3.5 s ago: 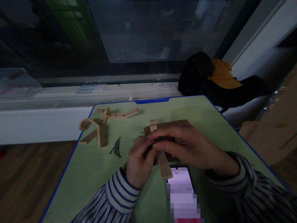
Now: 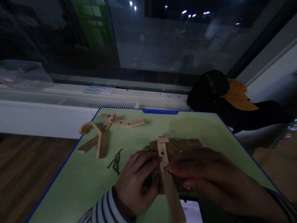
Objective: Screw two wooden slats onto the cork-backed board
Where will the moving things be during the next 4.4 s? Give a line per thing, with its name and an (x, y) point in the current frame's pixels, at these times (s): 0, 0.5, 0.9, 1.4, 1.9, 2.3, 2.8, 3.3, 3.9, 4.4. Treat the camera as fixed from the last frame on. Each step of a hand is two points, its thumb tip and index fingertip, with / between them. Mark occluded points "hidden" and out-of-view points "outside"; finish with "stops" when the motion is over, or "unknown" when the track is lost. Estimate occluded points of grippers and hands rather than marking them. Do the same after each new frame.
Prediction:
black-handled screwdriver: (169, 170) (170, 170) (170, 169) (169, 168) (172, 169) (174, 170) (167, 170) (168, 169) (172, 168) (173, 166)
left hand: (154, 177)/(164, 161) (154, 177)/(164, 161) (154, 179)/(164, 162) (154, 177)/(163, 162) (156, 168)/(162, 161) (164, 177)/(166, 164) (166, 168)/(167, 167) (164, 170)/(165, 167) (162, 169)/(169, 165) (160, 169)/(163, 167)
right hand: (185, 186)/(173, 175) (179, 179)/(173, 171) (180, 179)/(168, 176) (173, 170)/(173, 171) (186, 175)/(169, 163) (184, 174)/(166, 160) (179, 175)/(161, 161) (176, 174)/(162, 159) (177, 174)/(163, 164) (177, 174)/(159, 159)

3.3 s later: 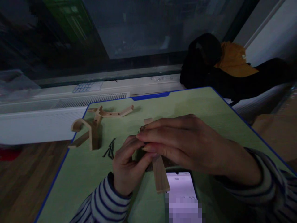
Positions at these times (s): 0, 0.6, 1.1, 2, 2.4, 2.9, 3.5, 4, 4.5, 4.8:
black-handled screwdriver: (144, 147) (147, 145) (147, 143) (148, 141) (145, 143) (145, 144) (149, 143) (145, 145) (150, 151) (150, 153)
left hand: (153, 150)/(151, 146) (150, 149)/(155, 145) (149, 150)/(150, 148) (150, 148)/(150, 147) (152, 149)/(153, 151) (152, 150)/(152, 150) (152, 151)/(156, 144) (143, 144)/(147, 137) (147, 146)/(150, 140) (149, 147)/(151, 139)
right hand: (152, 150)/(139, 139) (151, 150)/(139, 143) (150, 150)/(132, 139) (149, 150)/(133, 137) (149, 148)/(134, 143) (147, 151)/(137, 147) (148, 149)/(138, 147) (150, 148)/(136, 143) (153, 159)/(135, 149) (154, 163)/(138, 150)

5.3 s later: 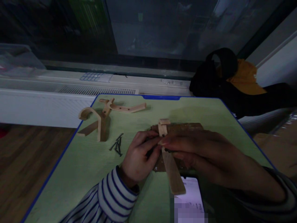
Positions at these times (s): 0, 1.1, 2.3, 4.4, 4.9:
black-handled screwdriver: (169, 151) (172, 147) hidden hidden (169, 139)
left hand: (159, 147)/(165, 139) (172, 150)/(170, 149) (165, 151)/(170, 143) (152, 144)/(161, 137) (153, 143)/(159, 140)
right hand: (179, 158)/(161, 145) (181, 156)/(166, 142) (172, 155)/(165, 153) unknown

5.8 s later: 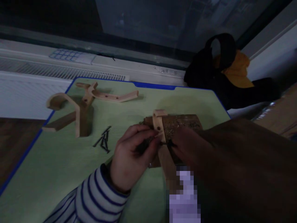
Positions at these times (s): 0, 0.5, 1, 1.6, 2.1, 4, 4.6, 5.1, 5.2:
black-handled screwdriver: (170, 140) (172, 141) (174, 141) (175, 142) (174, 139) hidden (173, 137) (172, 149) (172, 149)
left hand: (154, 141)/(159, 138) (166, 143)/(170, 144) (153, 140)/(165, 135) (151, 138)/(162, 131) (167, 147)/(171, 143) (156, 146)/(168, 143) (162, 146)/(169, 146) (161, 143)/(167, 147) (161, 143)/(167, 148)

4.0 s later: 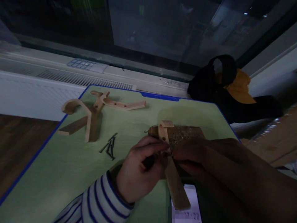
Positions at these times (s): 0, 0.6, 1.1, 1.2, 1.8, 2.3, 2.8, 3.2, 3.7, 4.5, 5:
black-handled screwdriver: hidden (181, 150) (181, 161) (180, 162) (181, 150) (181, 155) (179, 153) (177, 154) (185, 159) (183, 144) (182, 148)
left hand: (161, 157)/(173, 154) (167, 157)/(174, 158) (166, 154)/(173, 159) (166, 154)/(173, 159) (155, 144)/(163, 142) (168, 155)/(174, 158) (153, 142)/(160, 138) (162, 152)/(169, 147) (168, 155)/(175, 160) (170, 152)/(174, 153) (173, 154)/(182, 152)

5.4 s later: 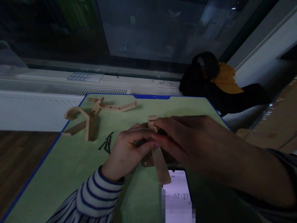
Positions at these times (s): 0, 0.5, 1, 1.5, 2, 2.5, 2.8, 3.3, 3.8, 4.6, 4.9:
black-handled screwdriver: (161, 133) (161, 133) (162, 130) (200, 131) (190, 138) (187, 143) (208, 143) (207, 149) (209, 153) hidden hidden
curved wooden slat with holes: (85, 120) (85, 120) (85, 120) (85, 120) (85, 120) (85, 120) (85, 120) (85, 120) (85, 120) (89, 121) (94, 123)
left hand: (158, 141)/(161, 140) (158, 142)/(162, 141) (152, 139)/(156, 137) (139, 152)/(144, 138) (150, 160)/(155, 147) (151, 160)/(152, 144) (149, 157)/(151, 142) (150, 154)/(151, 138) (136, 165)/(137, 154) (100, 137)/(95, 133) (97, 133)/(98, 135)
right hand: (162, 140)/(154, 131) (165, 144)/(153, 130) (162, 138)/(156, 129) (213, 140)/(214, 137) (200, 146)/(198, 141) (194, 152)/(189, 143) (212, 152)/(208, 142) (210, 155)/(205, 147) (206, 157)/(200, 144) (133, 126)/(133, 121) (133, 126)/(132, 122)

